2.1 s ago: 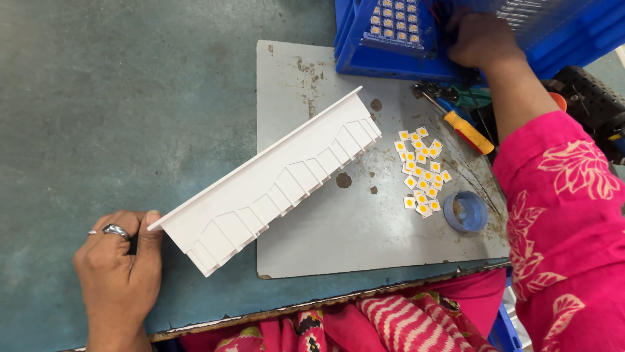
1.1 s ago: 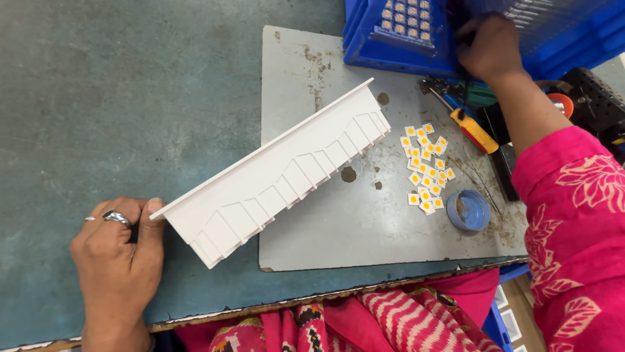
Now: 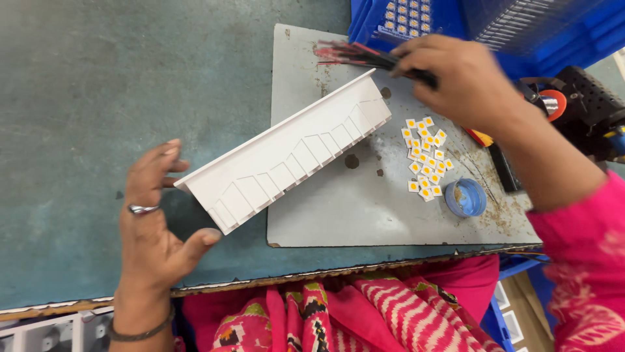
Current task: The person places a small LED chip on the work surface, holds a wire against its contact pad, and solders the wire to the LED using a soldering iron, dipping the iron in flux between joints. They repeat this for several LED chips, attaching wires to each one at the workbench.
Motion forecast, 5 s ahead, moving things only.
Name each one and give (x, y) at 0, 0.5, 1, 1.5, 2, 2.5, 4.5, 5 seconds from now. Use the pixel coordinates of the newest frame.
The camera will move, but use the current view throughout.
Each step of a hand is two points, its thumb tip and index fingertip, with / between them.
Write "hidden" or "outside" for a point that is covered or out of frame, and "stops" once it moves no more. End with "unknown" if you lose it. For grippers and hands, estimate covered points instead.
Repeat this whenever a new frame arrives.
white plastic three-cell light housing: (286, 151) (286, 151) (278, 155) (275, 153) (275, 154) (255, 174) (266, 163) (270, 160)
bundle of black and red wires: (376, 59) (386, 90) (386, 90) (386, 90) (386, 90) hidden (349, 61) (367, 71)
black connector wire with red tip: hidden (455, 48) (414, 185) (398, 174) (386, 164) (381, 151) (359, 125) (359, 125)
left hand: (221, 231)/(171, 155) (245, 250)/(168, 151) (238, 225)/(187, 178) (235, 224)/(183, 179) (234, 224)/(179, 182) (230, 230)/(172, 190) (226, 247)/(176, 190) (232, 242)/(176, 193)
right hand: (420, 86)/(405, 73) (477, 66)/(473, 51) (430, 214)/(431, 202) (409, 199)/(409, 189) (389, 177)/(391, 167) (360, 138)/(378, 145) (372, 67)/(354, 52) unknown

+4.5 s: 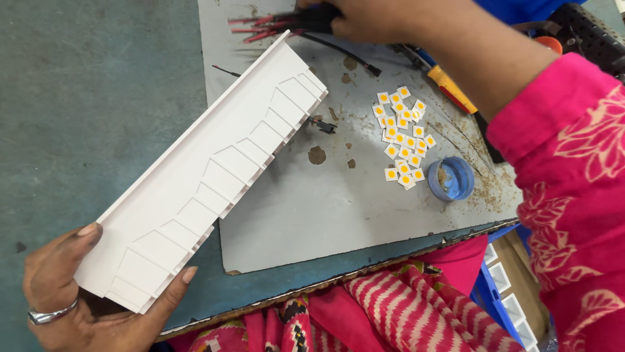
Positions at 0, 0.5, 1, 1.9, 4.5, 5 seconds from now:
white plastic three-cell light housing: (205, 176) (209, 169) (216, 153) (226, 144) (247, 154) (255, 149)
bundle of black and red wires: (303, 22) (327, 46) (368, 88) stops
black connector wire with red tip: (311, 119) (311, 119) (311, 119) (311, 119) hidden (252, 48)
black connector wire with red tip: hidden hidden hidden (311, 195) (207, 179) (207, 179)
left hand: (181, 273)/(90, 226) (188, 265)/(93, 228) (195, 241)/(109, 214) (215, 236)/(126, 204) (151, 85)/(140, 104) (261, 85)/(266, 67)

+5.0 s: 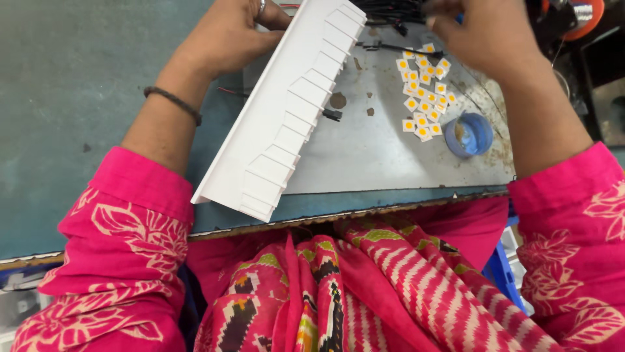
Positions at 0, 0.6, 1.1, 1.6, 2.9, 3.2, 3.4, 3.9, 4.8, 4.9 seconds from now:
white plastic three-cell light housing: (288, 106) (292, 104) (297, 103) (297, 107) (258, 139) (251, 138) (244, 140) (169, 119) (211, 128) (211, 128)
black connector wire with red tip: (293, 7) (280, 23) stops
black connector wire with red tip: hidden (506, 20) (356, 205) (342, 200) (192, 140) (192, 140) (265, 176) (230, 176) (169, 176) (169, 176)
left hand: (298, 40)/(304, 25) (210, 116)/(206, 94) (212, 160)/(218, 148) (223, 161)/(234, 153) (116, 117)/(93, 112) (248, 109)/(234, 100) (253, 107)/(246, 101) (203, 136)/(199, 130) (312, 178)/(332, 158) (315, 151)/(333, 131)
right hand: (431, 23)/(435, 14) (465, 30)/(468, 37) (367, 214)/(371, 205) (352, 209)/(354, 196) (377, 139)/(387, 108) (368, 139)/(374, 120) (366, 140)/(370, 131) (359, 150)/(362, 143) (378, 147)/(381, 141) (383, 143)/(387, 138)

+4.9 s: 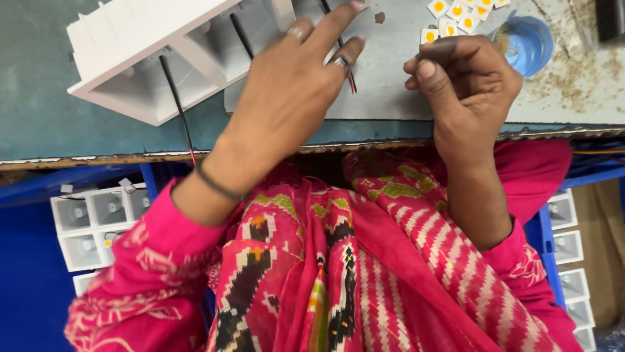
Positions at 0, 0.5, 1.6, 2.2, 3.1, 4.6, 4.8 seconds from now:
black connector wire with red tip: (334, 31) (343, 28) (358, 45) (351, 49) (348, 52) stops
small blue flux cup: (522, 47) (522, 47) (457, 30) (432, 35) (415, 51) (428, 48) (428, 51)
left hand: (328, 70)/(352, 41) (389, 52)/(391, 43) (382, 57)/(383, 49) (379, 63)/(374, 64) (381, 67)/(369, 67) (381, 66)/(376, 64) (383, 67)/(378, 63)
right hand: (423, 61)/(431, 54) (443, 64)/(457, 56) (425, 86)/(546, 13) (406, 89)/(518, 16) (403, 98)/(537, 23) (410, 93)/(560, 8) (408, 94)/(560, 14)

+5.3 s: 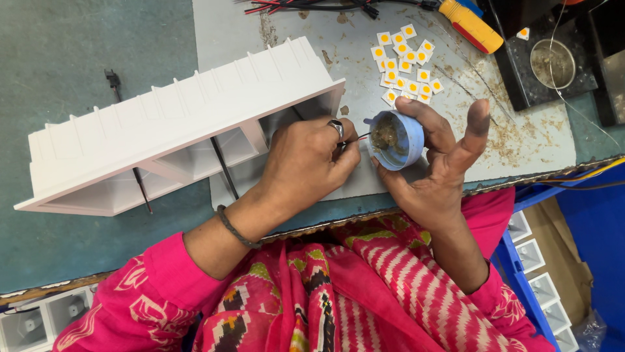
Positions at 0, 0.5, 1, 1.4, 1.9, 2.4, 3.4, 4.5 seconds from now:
black connector wire with red tip: (327, 139) (325, 138) (325, 139) (327, 137) (325, 134) (325, 132) (296, 113) (302, 129)
small blue flux cup: (395, 140) (398, 136) (396, 138) (399, 134) (498, 119) (412, 140) (495, 120) (495, 120)
left hand: (356, 145)/(350, 143) (357, 149)/(351, 146) (356, 150)/(350, 147) (357, 150)/(352, 147) (356, 145)/(350, 141) (358, 144)/(349, 140) (343, 144)/(337, 137) (338, 173)/(345, 157)
right hand: (377, 156)/(484, 105) (381, 156)/(484, 104) (379, 157)/(477, 107) (381, 152)/(484, 98) (465, 140)/(582, 100) (392, 160)/(491, 103) (389, 141)/(379, 126) (358, 163)/(366, 154)

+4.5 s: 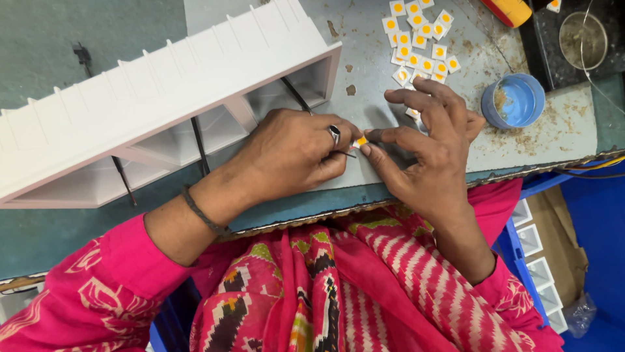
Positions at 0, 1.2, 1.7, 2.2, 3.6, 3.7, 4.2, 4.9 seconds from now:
black connector wire with red tip: (307, 110) (314, 118) (317, 119) (315, 117) (306, 104) stops
yellow and blue soldering iron: hidden hidden hidden hidden (514, 182) (563, 171) outside outside
left hand: (344, 158)/(353, 141) (342, 154)/(339, 148) (341, 154)/(338, 146) (342, 153)/(340, 146) (341, 155)/(353, 140) stops

